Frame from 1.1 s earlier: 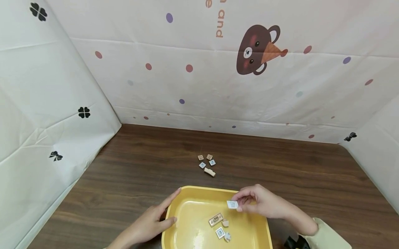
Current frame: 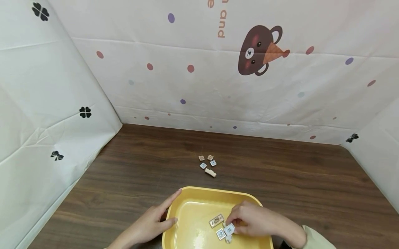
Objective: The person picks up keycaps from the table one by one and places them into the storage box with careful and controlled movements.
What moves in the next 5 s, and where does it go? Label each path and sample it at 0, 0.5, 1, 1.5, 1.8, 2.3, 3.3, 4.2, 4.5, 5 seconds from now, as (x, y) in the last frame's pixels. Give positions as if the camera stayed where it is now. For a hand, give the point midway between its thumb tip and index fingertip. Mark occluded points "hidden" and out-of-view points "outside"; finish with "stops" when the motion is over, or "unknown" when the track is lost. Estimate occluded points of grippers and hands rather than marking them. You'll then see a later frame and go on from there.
right hand: (232, 231) (232, 227) (231, 209) (229, 198) (229, 193) (229, 185) (224, 174) (219, 163) (217, 160) (216, 160)

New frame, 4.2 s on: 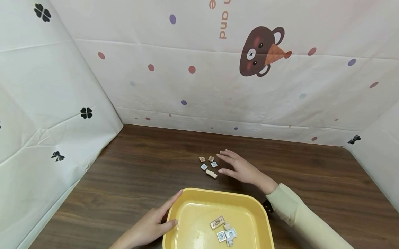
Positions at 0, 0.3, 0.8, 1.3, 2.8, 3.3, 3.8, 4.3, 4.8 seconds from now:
small white keycap: (214, 164) (214, 164) (214, 164) (214, 164) (217, 165) (221, 163) (227, 162) (231, 165) (232, 174)
right hand: (220, 164) (218, 162) (217, 161) (217, 163) (217, 167) (221, 164) (228, 163) (232, 166) (234, 175)

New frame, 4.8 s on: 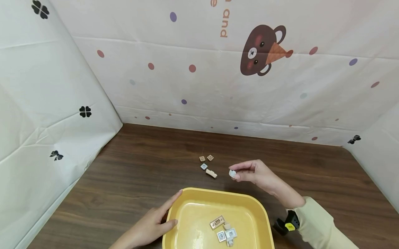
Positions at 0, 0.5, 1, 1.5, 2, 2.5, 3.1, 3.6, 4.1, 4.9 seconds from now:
small white keycap: (233, 174) (232, 185) (228, 202) (224, 217) (222, 225) stops
right hand: (234, 175) (233, 188) (230, 206) (224, 221) (222, 230) (221, 228) (223, 222) (223, 215) (224, 200) (224, 180)

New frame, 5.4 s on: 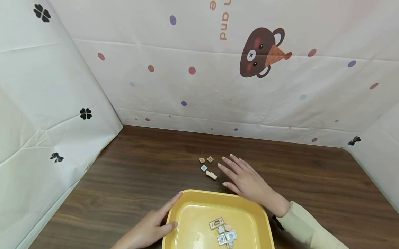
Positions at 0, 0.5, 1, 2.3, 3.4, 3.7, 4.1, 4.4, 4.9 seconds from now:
long cream keycap: (211, 175) (211, 175) (211, 175) (211, 175) (210, 173) (212, 174) (217, 171) (222, 173) (228, 178)
right hand: (222, 175) (220, 172) (217, 169) (212, 173) (214, 177) (216, 177) (221, 175) (226, 175) (233, 180)

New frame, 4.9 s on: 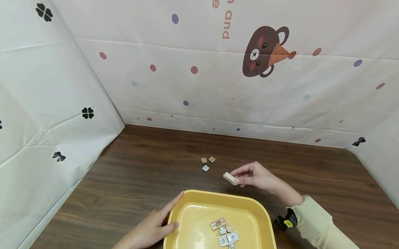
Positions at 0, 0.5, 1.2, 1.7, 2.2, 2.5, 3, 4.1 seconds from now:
long cream keycap: (230, 178) (234, 197) (234, 231) (233, 244) hidden hidden hidden hidden
right hand: (235, 181) (238, 199) (239, 232) (237, 246) (235, 244) (234, 241) (231, 232) (231, 203)

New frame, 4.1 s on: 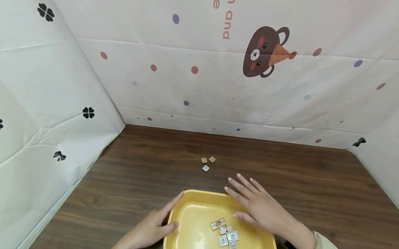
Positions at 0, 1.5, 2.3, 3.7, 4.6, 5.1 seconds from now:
right hand: (231, 203) (227, 169) (218, 155) (213, 154) (211, 160) (211, 161)

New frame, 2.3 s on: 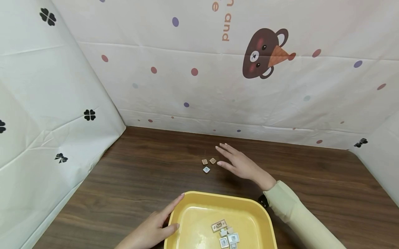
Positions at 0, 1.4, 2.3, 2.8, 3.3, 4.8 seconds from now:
small beige keycap: (213, 161) (213, 161) (211, 161) (212, 161) (217, 160) (238, 175)
right hand: (218, 156) (213, 156) (212, 162) (211, 162) (216, 160) (239, 176)

